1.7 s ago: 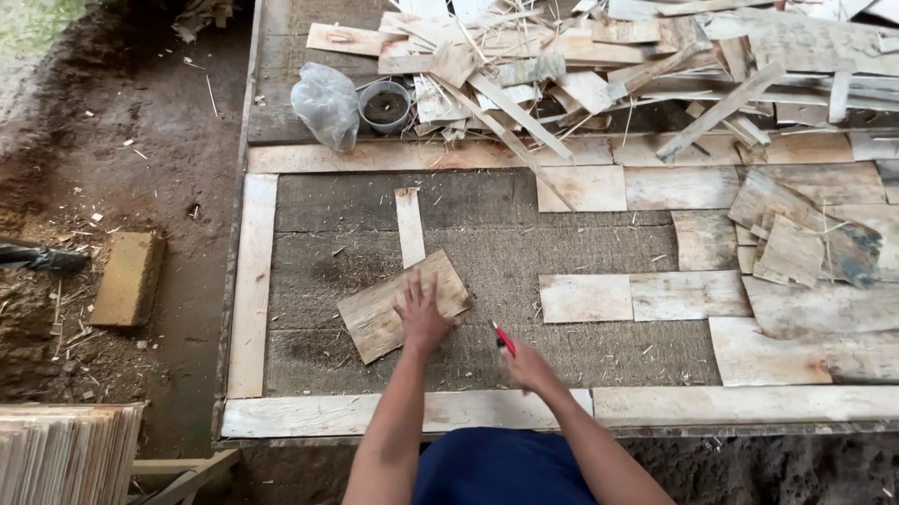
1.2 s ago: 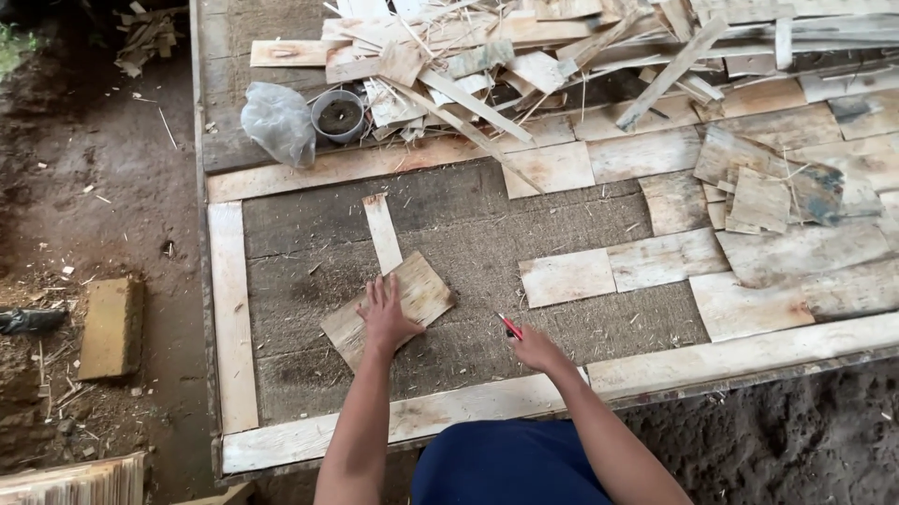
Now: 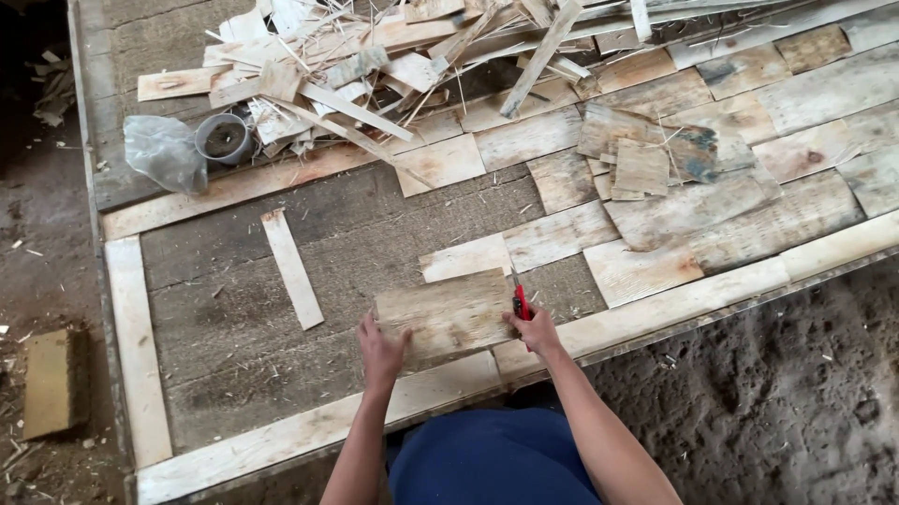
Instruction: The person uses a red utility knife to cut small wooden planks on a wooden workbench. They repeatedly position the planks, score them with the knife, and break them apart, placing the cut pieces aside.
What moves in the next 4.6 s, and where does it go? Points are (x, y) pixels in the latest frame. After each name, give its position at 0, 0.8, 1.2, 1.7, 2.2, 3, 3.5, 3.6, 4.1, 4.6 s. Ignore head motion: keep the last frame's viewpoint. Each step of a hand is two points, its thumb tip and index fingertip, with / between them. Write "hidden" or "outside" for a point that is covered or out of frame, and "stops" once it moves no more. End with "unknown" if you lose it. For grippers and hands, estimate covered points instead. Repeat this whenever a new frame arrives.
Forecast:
red utility knife: (521, 302) (600, 283) (610, 283) (610, 276) (612, 275) (642, 255) (585, 270) (582, 270) (556, 282) (520, 281)
rectangular tan wood veneer plank: (444, 317) (538, 307) (540, 307) (543, 302) (545, 300) (517, 259) (518, 246) (514, 252) (487, 288) (445, 331)
left hand: (411, 332)/(372, 310) (495, 329)/(473, 309) (492, 334)/(477, 322) (499, 335)/(483, 319) (498, 334)/(483, 317) (513, 315)/(492, 305) (537, 311)/(519, 298) (537, 317)/(516, 302) (473, 337)/(480, 322) (401, 324)/(394, 318)
right hand: (501, 314)/(517, 319) (596, 299)/(595, 292) (605, 300)/(606, 291) (602, 294)/(605, 285) (605, 294)/(608, 284) (622, 250)/(618, 260) (557, 292)/(576, 291) (555, 293)/(573, 292) (535, 309)/(542, 301) (498, 294)/(498, 296)

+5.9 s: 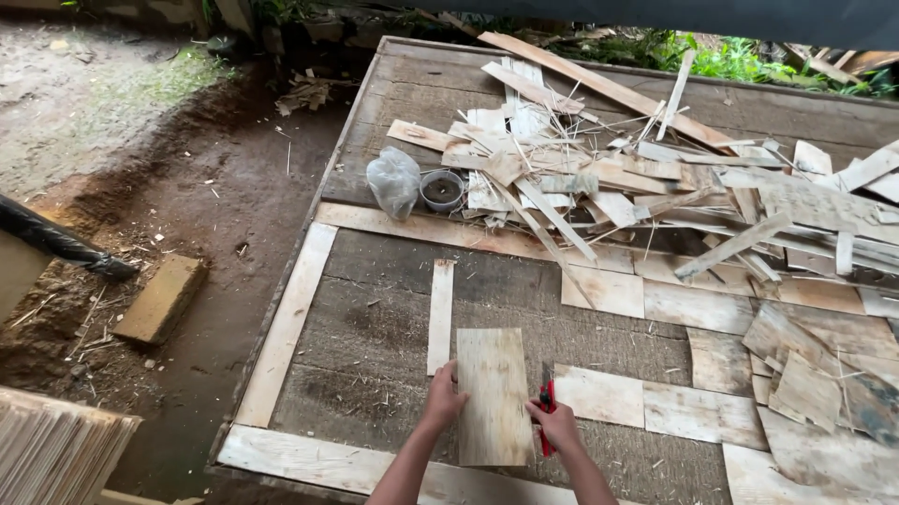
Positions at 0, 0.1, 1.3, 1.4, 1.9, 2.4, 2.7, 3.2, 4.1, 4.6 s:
red utility knife: (546, 401) (542, 398) (535, 357) (528, 350) (513, 321) stops
rectangular tan wood veneer plank: (493, 396) (491, 392) (484, 369) stops
left hand: (467, 395)/(456, 360) (465, 390)/(456, 356) (496, 360)/(496, 326) (497, 362)/(498, 328) stops
right hand: (528, 406)/(529, 403) (524, 403)/(526, 399) (516, 359)/(524, 367) (515, 350)/(519, 364) (506, 325)/(512, 337) (505, 326)/(511, 338) (503, 324)/(510, 335) (497, 321)/(505, 337) (494, 326)/(502, 339) (499, 331)/(508, 339)

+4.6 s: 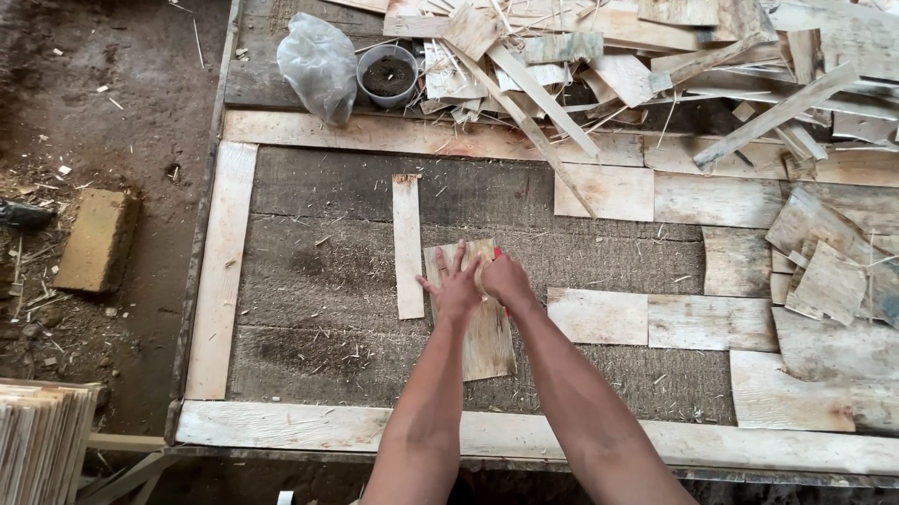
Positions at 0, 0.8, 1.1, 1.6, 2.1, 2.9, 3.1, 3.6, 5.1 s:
red utility knife: (497, 254) (502, 275) (502, 281) (505, 293) (506, 306) (511, 313) (510, 321) (517, 337) (516, 358)
left hand: (486, 302)/(481, 259) (487, 299)/(482, 260) (485, 301)/(482, 260) (484, 301)/(482, 259) (485, 303)/(481, 261) (492, 320)/(491, 284) (493, 321)/(493, 284) (494, 322)/(492, 284) (500, 333)/(496, 296)
right hand: (481, 268)/(493, 273) (489, 288)/(498, 295) (487, 294)/(500, 300) (493, 311)/(501, 318) (492, 319)/(503, 326) (496, 326)/(506, 331) (495, 339)/(504, 344) (501, 348)/(507, 354) (504, 368)/(513, 374)

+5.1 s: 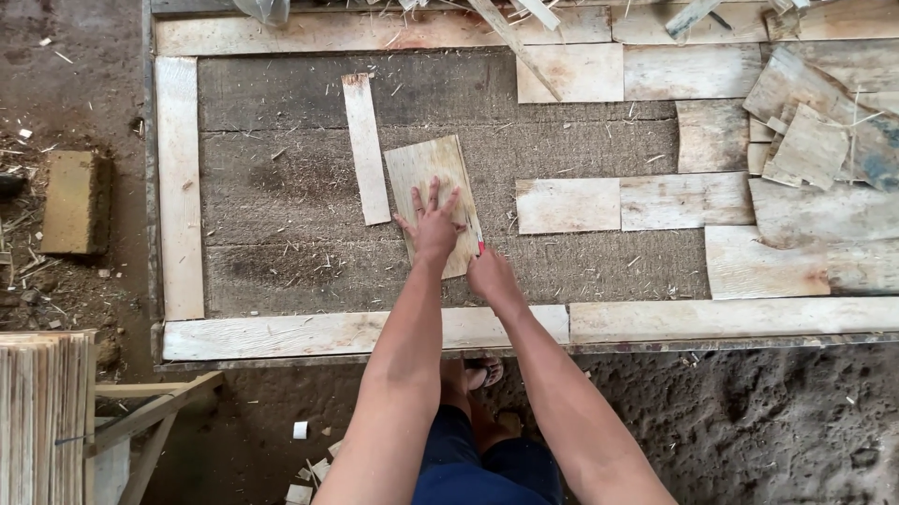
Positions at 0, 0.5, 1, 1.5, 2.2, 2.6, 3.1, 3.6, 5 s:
red utility knife: (480, 248) (483, 257) (484, 267) (487, 277) (495, 295) (506, 239) (501, 202) (507, 168) (668, 246)
rectangular tan wood veneer plank: (434, 208) (434, 208) (434, 208) (433, 208) (435, 213) (434, 210) (434, 208) (434, 212) (536, 258)
long thin wood sliver: hidden hidden hidden (501, 201) (501, 201) (503, 154) hidden hidden hidden
left hand: (465, 228)/(458, 191) (464, 229)/(458, 190) (462, 227)/(457, 190) (462, 227)/(459, 191) (453, 228)/(451, 189) (418, 240)/(409, 225) (399, 244)/(403, 222) (399, 247)/(399, 226) (454, 260)/(435, 232)
right hand: (468, 258)/(480, 266) (473, 268)/(483, 274) (473, 277)/(487, 281) (477, 288)/(490, 291) (479, 305)/(488, 313) (488, 249)/(501, 257) (481, 222)/(486, 227) (487, 186)/(494, 191) (636, 243)/(638, 243)

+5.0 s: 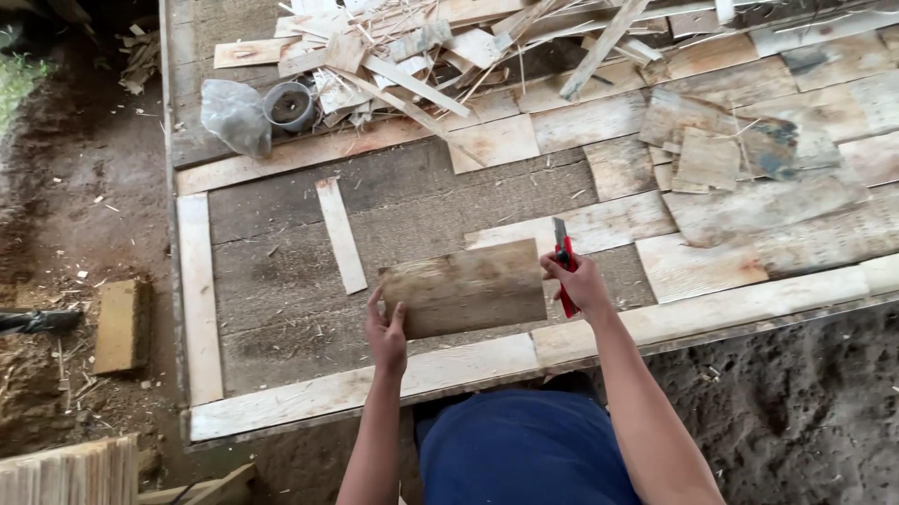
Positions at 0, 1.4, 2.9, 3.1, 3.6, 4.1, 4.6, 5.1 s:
red utility knife: (565, 260) (460, 287) (418, 249) (420, 251) (417, 257) (428, 271) (431, 283) (435, 296)
rectangular tan wood veneer plank: (464, 290) (400, 253) (393, 248) stops
left hand: (400, 304)/(382, 285) (400, 302)/(374, 280) (415, 290)/(407, 255) stops
right hand: (537, 262)/(544, 262) (440, 296)/(449, 291) (405, 268)/(421, 271) (405, 272)/(422, 274) (400, 275)/(421, 275) (411, 293)/(429, 292) (420, 299)/(438, 298) (422, 315)/(437, 316)

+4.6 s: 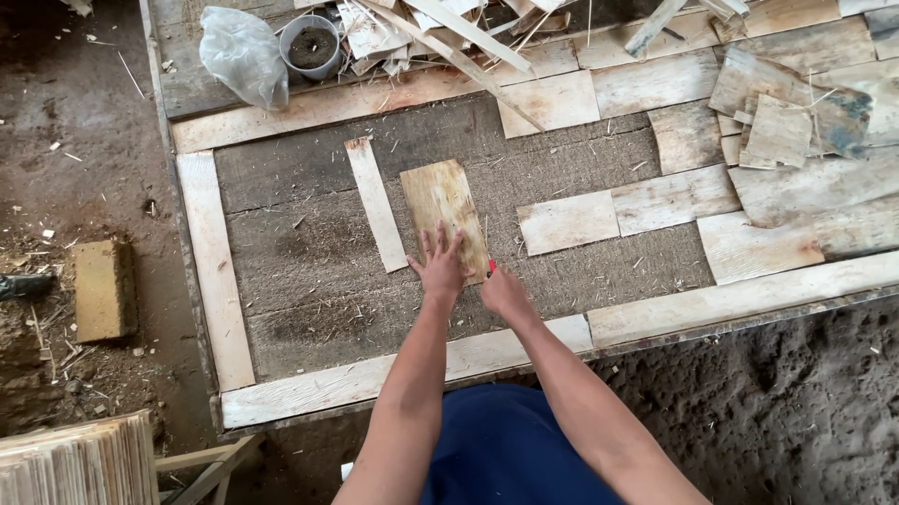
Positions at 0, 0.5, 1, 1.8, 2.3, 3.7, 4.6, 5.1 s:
red utility knife: (490, 267) (497, 281) (499, 290) (514, 299) (539, 284) (718, 260) (737, 255) (731, 254)
rectangular tan wood veneer plank: (444, 226) (447, 225) (449, 227) (452, 229) (454, 231) (633, 275) (650, 270) (651, 269)
left hand: (471, 273)/(462, 231) (473, 274)/(463, 232) (475, 274)/(463, 233) (463, 280)/(430, 239) (448, 283)/(412, 252) (574, 302)/(553, 281) (594, 302)/(577, 282) (593, 304)/(583, 286)
right hand: (481, 284)/(496, 282) (485, 302)/(497, 302) (491, 308)/(503, 307) (501, 310)/(506, 322) (527, 294)/(530, 300) (697, 270)/(699, 264) (723, 265)/(722, 255) (723, 265)/(719, 256)

